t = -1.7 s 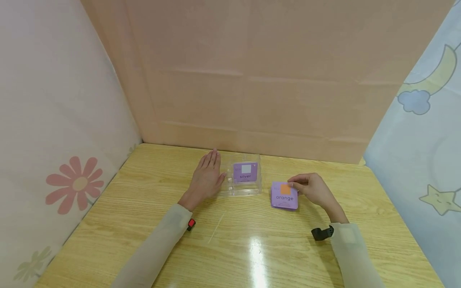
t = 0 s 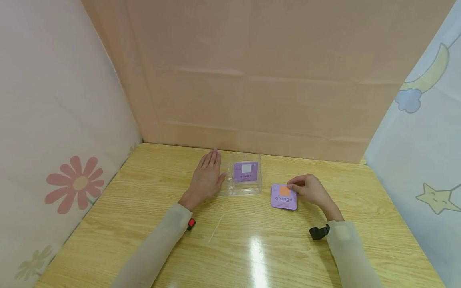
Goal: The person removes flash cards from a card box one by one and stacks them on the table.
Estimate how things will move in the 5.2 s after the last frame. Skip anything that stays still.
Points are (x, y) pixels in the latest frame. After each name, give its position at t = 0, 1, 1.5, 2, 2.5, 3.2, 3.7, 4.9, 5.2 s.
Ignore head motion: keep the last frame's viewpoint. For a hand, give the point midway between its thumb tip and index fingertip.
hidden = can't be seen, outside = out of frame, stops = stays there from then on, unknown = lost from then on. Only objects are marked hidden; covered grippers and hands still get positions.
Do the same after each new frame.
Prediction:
right hand: (293, 187) (293, 188) (292, 189) (292, 190) (293, 189) (293, 183) (290, 179) (279, 173) (273, 172)

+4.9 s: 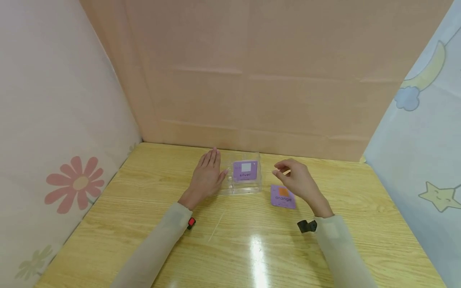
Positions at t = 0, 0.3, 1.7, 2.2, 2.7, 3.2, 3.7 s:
right hand: (279, 171) (273, 171) (259, 168) (257, 169) (252, 169) (251, 169) unknown

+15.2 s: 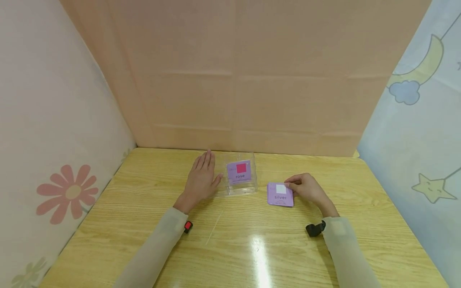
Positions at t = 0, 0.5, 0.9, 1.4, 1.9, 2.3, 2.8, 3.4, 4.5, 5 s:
right hand: (290, 186) (290, 186) (290, 186) (289, 186) (290, 183) (285, 177) (278, 168) (268, 165) (257, 166) (253, 165)

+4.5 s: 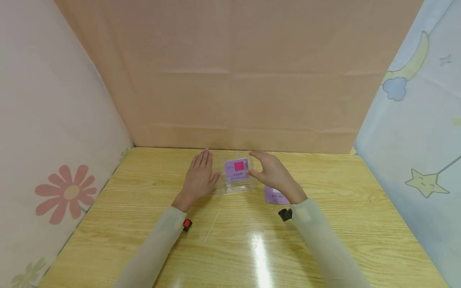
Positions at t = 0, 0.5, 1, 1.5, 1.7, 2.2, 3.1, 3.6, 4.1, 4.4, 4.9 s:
right hand: (252, 164) (248, 163) (246, 164) (246, 165) (245, 165) (241, 167) (241, 167) (241, 168) stops

